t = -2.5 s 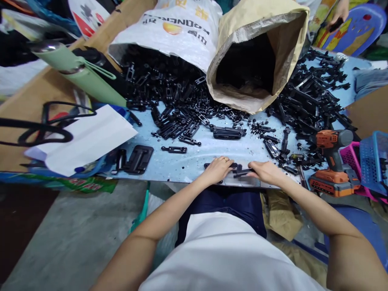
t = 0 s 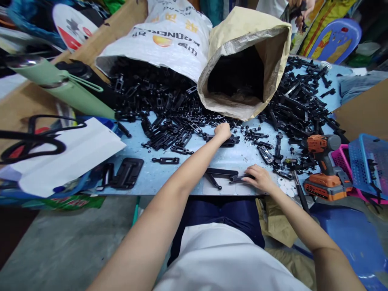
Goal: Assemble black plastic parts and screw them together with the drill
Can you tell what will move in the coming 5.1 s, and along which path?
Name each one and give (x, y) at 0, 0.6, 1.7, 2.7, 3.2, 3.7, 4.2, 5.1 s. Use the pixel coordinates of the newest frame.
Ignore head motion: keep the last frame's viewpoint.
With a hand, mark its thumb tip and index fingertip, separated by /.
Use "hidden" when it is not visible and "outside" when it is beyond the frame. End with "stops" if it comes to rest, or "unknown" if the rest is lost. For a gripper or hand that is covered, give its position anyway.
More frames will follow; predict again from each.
black plastic channel bar: (222, 172) (222, 172) (223, 172) (228, 173) (231, 202) (237, 190) (220, 147) (216, 148)
long black plastic arm: (246, 178) (248, 177) (243, 177) (245, 177) (244, 213) hidden hidden hidden
left hand: (227, 133)/(227, 130) (205, 162)/(205, 161) (204, 169)/(207, 170) (225, 181)/(226, 170) (221, 208)/(216, 201) (233, 203)/(237, 177) (222, 145)/(218, 134) (175, 112)/(178, 109)
right hand: (242, 176)/(244, 174) (248, 134)/(246, 132) (241, 171)/(236, 172) (240, 180)/(245, 171) (249, 210)/(251, 205) (227, 159)/(223, 155) (239, 75)/(242, 81) (237, 162)/(235, 151)

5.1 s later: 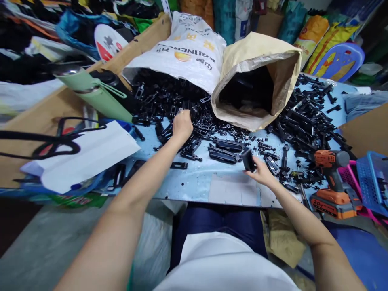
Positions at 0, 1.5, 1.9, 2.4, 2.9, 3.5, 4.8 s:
black plastic channel bar: (249, 161) (235, 184) (233, 183) (220, 186) (219, 185) (216, 187) (234, 183)
short black plastic link: (181, 112) (222, 175) (222, 197) hidden hidden hidden (223, 192)
long black plastic arm: hidden hidden (280, 128) (250, 172) (245, 188) (244, 193) (260, 193)
left hand: (188, 121)/(191, 118) (220, 178)/(222, 167) (226, 183)/(234, 179) (234, 168)/(236, 164) (232, 183)/(234, 177) (234, 197)/(232, 181) (223, 166)/(229, 164)
right hand: (244, 172)/(242, 161) (232, 172)/(227, 162) (279, 128)/(278, 130) (242, 187)/(239, 184) (246, 191)/(248, 187) (241, 195)/(243, 190) (265, 141)/(262, 137)

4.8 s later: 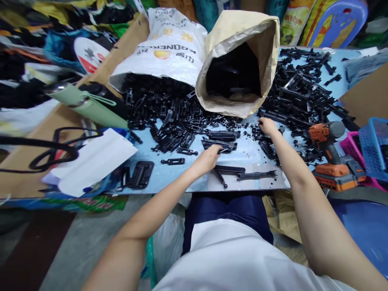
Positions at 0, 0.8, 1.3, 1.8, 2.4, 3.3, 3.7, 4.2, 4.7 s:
black plastic channel bar: (230, 170) (229, 169) (232, 169) (241, 210) (221, 149) (217, 154) stops
black plastic channel bar: hidden hidden hidden hidden hidden (229, 145) (237, 170) stops
short black plastic link: hidden hidden hidden hidden hidden (194, 135) (213, 170) (224, 164) (226, 166)
left hand: (217, 155)/(224, 152) (215, 168)/(219, 164) (239, 172)/(231, 168) (220, 216)/(239, 186) (225, 153)/(225, 143) (195, 137)/(193, 134) (211, 174)/(215, 173) (225, 169)/(229, 162) (225, 168)/(229, 158)
right hand: (260, 125)/(256, 121) (244, 168)/(243, 169) (249, 177)/(259, 174) (227, 175)/(222, 166) (241, 97)/(239, 93) (231, 145)/(232, 135) (238, 175)/(236, 166) (232, 164)/(229, 154) (234, 171)/(230, 157)

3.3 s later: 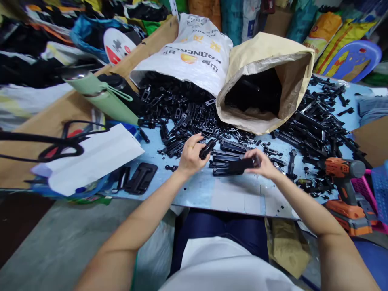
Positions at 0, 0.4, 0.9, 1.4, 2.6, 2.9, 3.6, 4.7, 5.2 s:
black plastic channel bar: (241, 166) (243, 191) (245, 195) (247, 196) (224, 191) (222, 194) (236, 191) stops
short black plastic link: (207, 149) (220, 188) (234, 186) (239, 192) hidden hidden (227, 201) stops
left hand: (208, 150)/(207, 147) (217, 192)/(222, 191) (234, 191)/(238, 182) (236, 192)/(241, 181) (237, 195)/(241, 187) (241, 209)/(240, 190) (259, 174)/(258, 168) (218, 189)/(221, 185) (219, 188)/(221, 183)
right hand: (245, 167)/(246, 155) (245, 198)/(242, 186) (242, 186)/(238, 173) (244, 196)/(240, 178) (253, 203)/(256, 198) (246, 206)/(249, 202) (252, 202)/(255, 197) (263, 165)/(263, 167) (247, 192)/(251, 196)

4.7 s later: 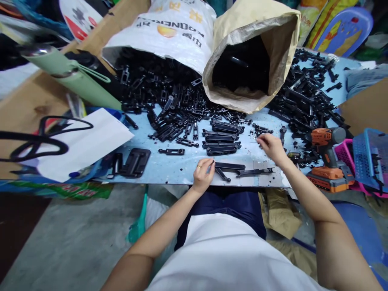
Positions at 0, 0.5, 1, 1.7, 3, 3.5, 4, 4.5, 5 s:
black plastic channel bar: (230, 167) (230, 166) (230, 167) (239, 218) (223, 149) (223, 154) stops
short black plastic link: (222, 175) (223, 174) (222, 175) (235, 208) hidden hidden hidden hidden hidden
long black plastic arm: (255, 172) (251, 172) (253, 172) (260, 219) hidden hidden hidden hidden hidden
short black plastic link: hidden hidden hidden hidden hidden (218, 165) (217, 164) (220, 166) (227, 159)
black plastic channel bar: hidden hidden hidden hidden hidden hidden hidden (262, 132) (258, 160)
bunch of black plastic bars: hidden hidden hidden hidden hidden hidden hidden (256, 127) (254, 137)
left hand: (213, 164)/(216, 160) (214, 163)/(216, 159) (215, 166)/(218, 163) (230, 205)/(235, 205) (214, 132)/(214, 132) (217, 171)/(220, 165) (216, 170)/(219, 167) (220, 169)/(221, 162) (226, 163)/(227, 160)
right hand: (255, 140)/(255, 142) (242, 166)/(245, 169) (243, 172)/(240, 169) (266, 211)/(256, 209) (222, 150)/(226, 148) (218, 82)/(226, 75) (219, 86)/(227, 74) (259, 126)/(263, 130) (252, 163)/(251, 151)

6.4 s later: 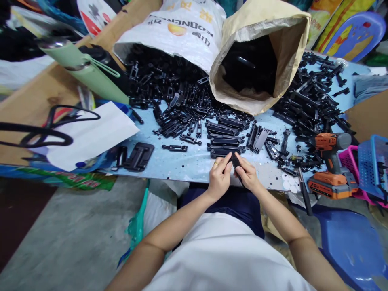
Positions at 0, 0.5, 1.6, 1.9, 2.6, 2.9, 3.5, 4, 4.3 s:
short black plastic link: (231, 162) hidden hidden hidden (219, 178) stops
black plastic channel bar: (238, 168) (237, 178) (223, 168) (221, 170) (230, 169) stops
long black plastic arm: hidden (281, 114) (249, 179) (247, 178) (251, 175) (255, 177) stops
left hand: (228, 163)/(232, 151) (230, 176)/(240, 172) (231, 172)/(236, 166) (240, 186)/(236, 169) (252, 129)/(253, 128) (253, 120)/(253, 121) (218, 154)/(216, 158) (216, 159)/(214, 162) (218, 161)/(215, 159)
right hand: (237, 167)/(232, 152) (281, 118)/(280, 115) (249, 183)/(251, 179) (244, 182)/(249, 178) (249, 179)/(252, 174) (267, 163)/(266, 162) (268, 152)/(266, 153) (247, 170)/(243, 170) (241, 173)/(238, 169)

